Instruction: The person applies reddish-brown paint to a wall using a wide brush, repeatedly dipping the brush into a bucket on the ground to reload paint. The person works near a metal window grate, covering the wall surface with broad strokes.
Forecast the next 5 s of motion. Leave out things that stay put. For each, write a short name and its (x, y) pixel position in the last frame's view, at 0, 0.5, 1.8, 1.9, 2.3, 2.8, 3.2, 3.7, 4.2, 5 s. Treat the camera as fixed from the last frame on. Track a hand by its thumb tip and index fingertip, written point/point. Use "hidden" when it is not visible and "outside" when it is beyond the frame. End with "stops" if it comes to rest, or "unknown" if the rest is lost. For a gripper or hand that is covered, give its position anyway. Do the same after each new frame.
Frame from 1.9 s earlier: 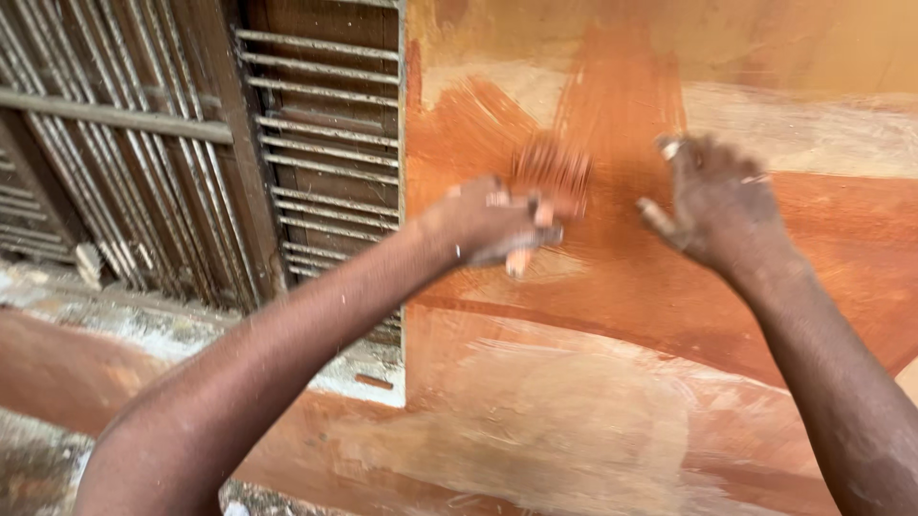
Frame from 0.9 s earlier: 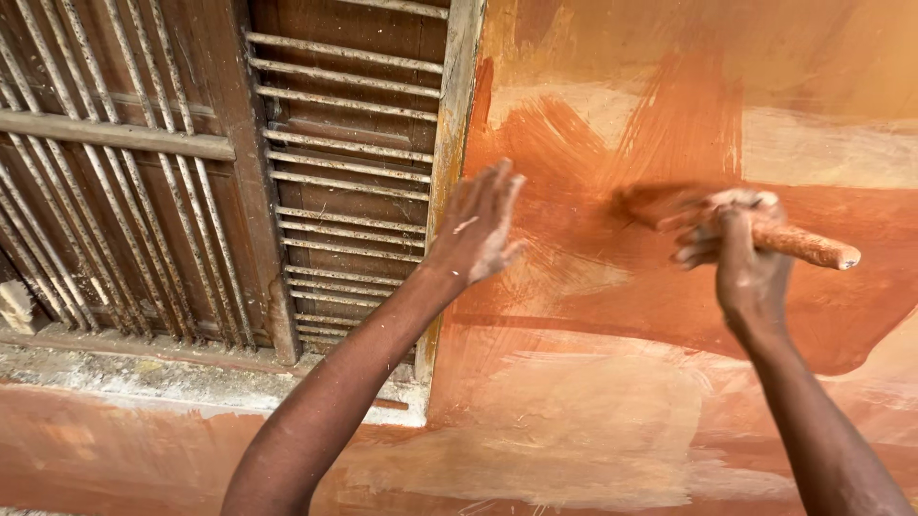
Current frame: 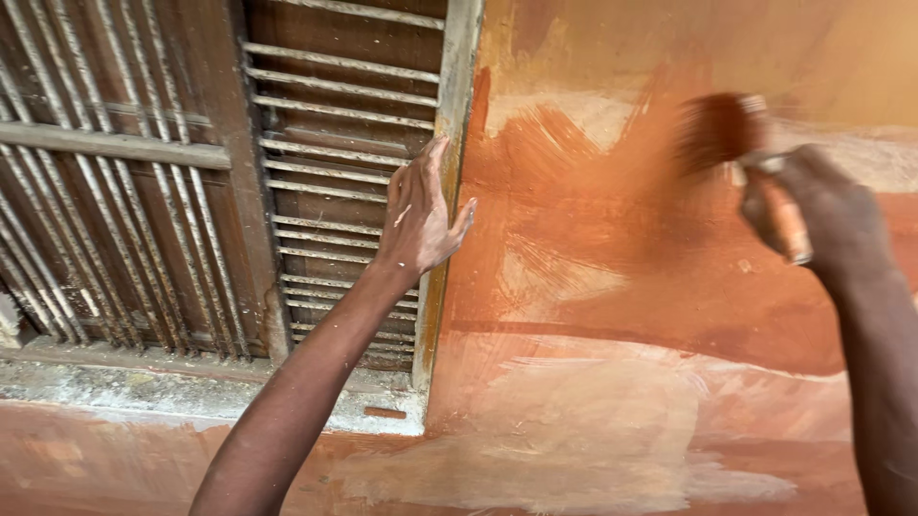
wide paintbrush with orange handle: (753, 165) (550, 294) (730, 185) (659, 179) (609, 178) (592, 163) (607, 166) (650, 177) (577, 153) (540, 168)
left hand: (472, 203)/(439, 136) (487, 180)/(443, 127) (456, 165)/(418, 121) (464, 150)/(427, 118) (451, 142)/(426, 124) (443, 139)/(420, 122) (468, 136)/(434, 112) (453, 138)/(413, 108) (451, 142)/(411, 113) (434, 150)/(396, 121)
right hand: (745, 197)/(744, 175) (567, 294)/(553, 272) (711, 199)/(722, 181) (632, 193)/(641, 172) (612, 202)/(615, 178) (565, 179)/(569, 164) (607, 188)/(613, 165) (625, 187)/(632, 171) (577, 174)/(579, 159) (533, 180)/(545, 155)

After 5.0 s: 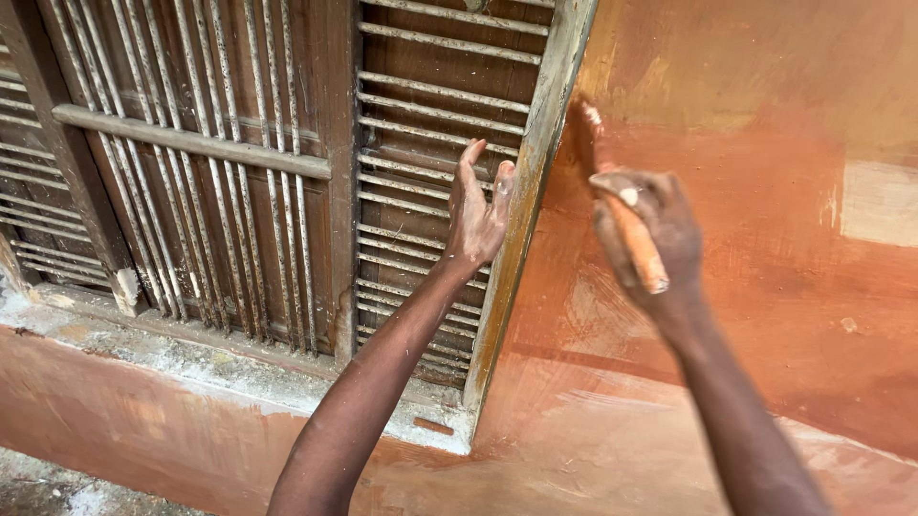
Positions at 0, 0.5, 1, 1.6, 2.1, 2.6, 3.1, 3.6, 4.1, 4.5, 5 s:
wide paintbrush with orange handle: (610, 193) (616, 244) (571, 305) (576, 272) (567, 284) (520, 412) (554, 331) (614, 333) (538, 336) (683, 353) (586, 356)
left hand: (508, 169)/(475, 140) (512, 168)/(479, 142) (508, 183)/(475, 161) (511, 235)/(492, 222) (471, 273)/(469, 269) (459, 301)/(459, 290) (486, 319)/(479, 299) (635, 406)/(601, 338) (559, 389)/(524, 342) (663, 408)/(663, 361) (639, 412)/(587, 372)
right hand: (601, 204)/(615, 181) (645, 263)/(584, 243) (564, 326)/(532, 301) (600, 306)/(574, 284) (576, 309)/(556, 284) (525, 434)/(501, 404) (551, 359)/(560, 330) (614, 373)/(621, 344) (564, 370)/(551, 343) (683, 390)/(685, 368) (623, 401)/(602, 369)

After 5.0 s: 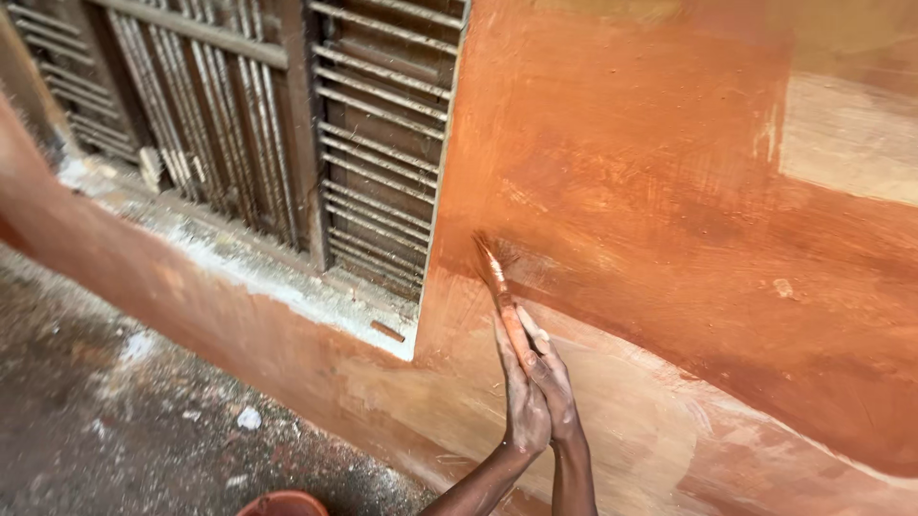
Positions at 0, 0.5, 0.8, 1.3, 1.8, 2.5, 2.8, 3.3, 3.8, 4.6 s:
wide paintbrush with orange handle: (503, 301) (651, 321) (450, 280) (560, 280) (539, 252) (469, 218) (516, 116) (474, 289) (535, 64) (459, 276)
left hand: (532, 365)/(500, 318) (617, 365)/(618, 319) (507, 333)/(471, 290) (538, 328)/(559, 305) (528, 311)/(531, 255) (481, 267)/(468, 230) (520, 166)/(556, 165) (490, 289)/(501, 293) (533, 102)/(565, 118) (473, 259)/(478, 280)
right hand: (531, 354)/(530, 320) (613, 346)/(635, 324) (487, 330)/(494, 292) (519, 317)/(554, 304) (524, 307)/(540, 287) (466, 271)/(490, 229) (478, 153)/(527, 115) (442, 279)/(471, 305) (485, 94)/(536, 129) (545, 209)/(580, 165)

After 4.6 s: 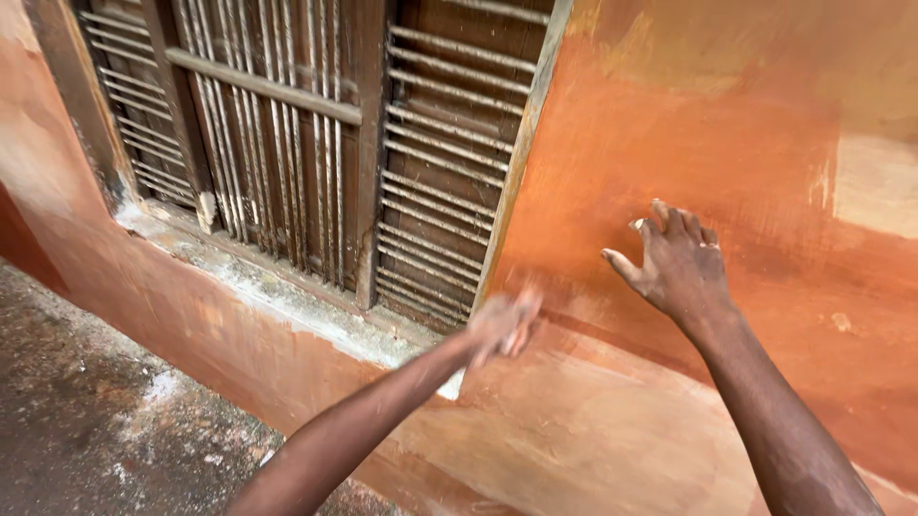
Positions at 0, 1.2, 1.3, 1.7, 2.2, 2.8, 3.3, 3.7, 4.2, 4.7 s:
wide paintbrush with orange handle: (519, 315) (552, 378) (545, 371) (570, 384) (632, 417) (593, 387) (660, 398) (561, 382) (530, 371) (637, 345)
left hand: (534, 300)/(537, 321) (516, 378)/(519, 351) (490, 318)/(502, 313) (510, 327)/(494, 280) (519, 330)/(498, 283) (523, 305)/(503, 255) (514, 291)/(521, 234) (519, 255)/(554, 226) (521, 260)/(558, 230) (528, 268)/(557, 232)
right hand: (609, 257)/(641, 220) (544, 391)/(537, 394) (543, 390)/(537, 392) (553, 394)/(551, 392) (625, 410)/(594, 413) (569, 383)/(592, 383) (628, 401)/(672, 401) (569, 389)/(564, 392) (517, 395)/(539, 372) (598, 362)/(621, 361)

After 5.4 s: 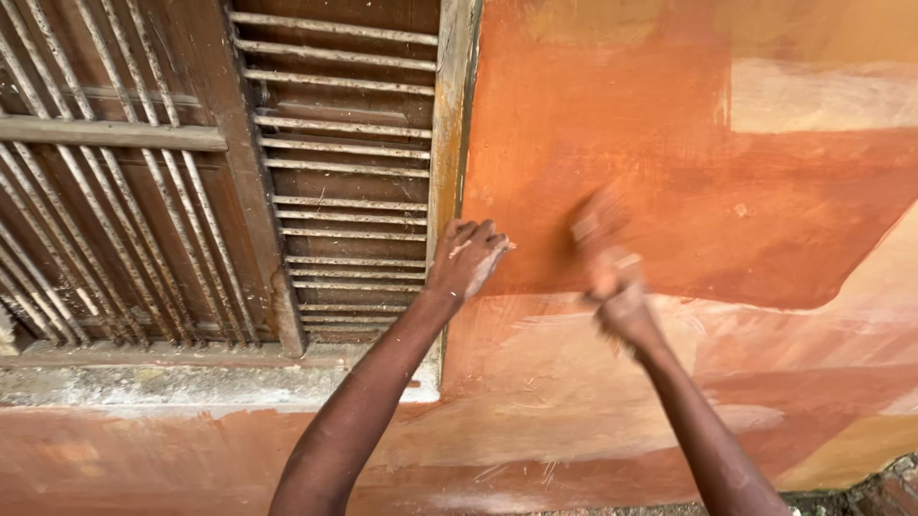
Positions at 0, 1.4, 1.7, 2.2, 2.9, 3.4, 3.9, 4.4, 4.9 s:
wide paintbrush with orange handle: (602, 258) (612, 208) (666, 253) (550, 141) (592, 128) (708, 249) (739, 234) (812, 289) (746, 257)
left hand: (504, 250)/(505, 246) (602, 261)/(624, 233) (700, 272)/(652, 245) (551, 194)/(576, 170) (605, 173)/(606, 145) (701, 281)/(724, 255) (761, 268)/(752, 239) (670, 289)/(667, 250) (641, 272)/(644, 229)
right hand: (598, 279)/(602, 262) (714, 257)/(696, 247) (730, 215)/(736, 202) (757, 218)/(760, 206) (787, 230)/(787, 222) (797, 228)/(798, 219) (723, 335)/(754, 251) (806, 309)/(810, 292) (749, 285)/(749, 265)

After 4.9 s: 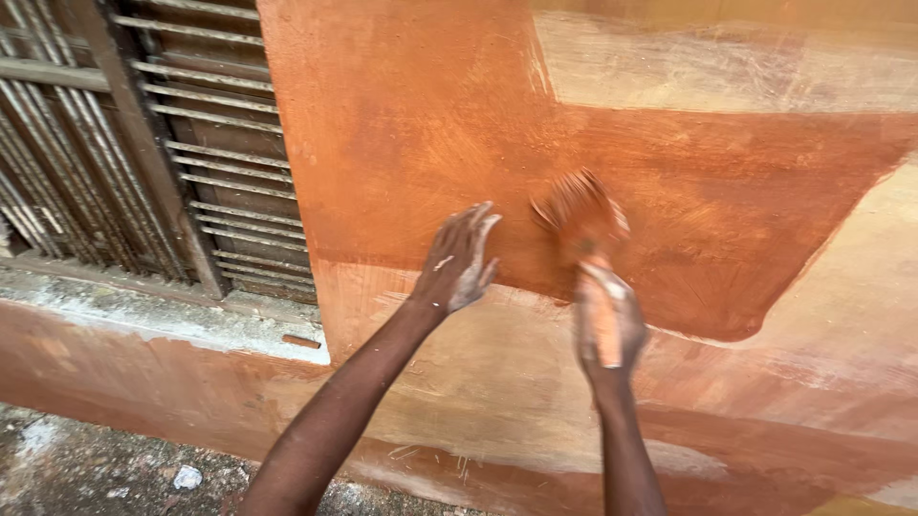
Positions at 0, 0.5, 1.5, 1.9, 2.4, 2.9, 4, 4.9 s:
wide paintbrush with orange handle: (594, 258) (560, 263) (632, 302) (614, 325) (623, 341) (652, 362) (691, 388) (864, 229)
left hand: (497, 261)/(495, 211) (501, 261)/(499, 218) (453, 272)/(445, 267) (464, 323)/(472, 309) (577, 252)/(581, 201) (576, 254)/(571, 198) (606, 271)/(625, 189) (609, 296)/(631, 196)
right hand: (589, 291)/(598, 268) (550, 291)/(555, 273) (622, 325)/(632, 314) (594, 340)/(618, 334) (622, 346)/(635, 341) (649, 386)/(653, 375) (729, 413)/(693, 391) (822, 270)/(831, 250)

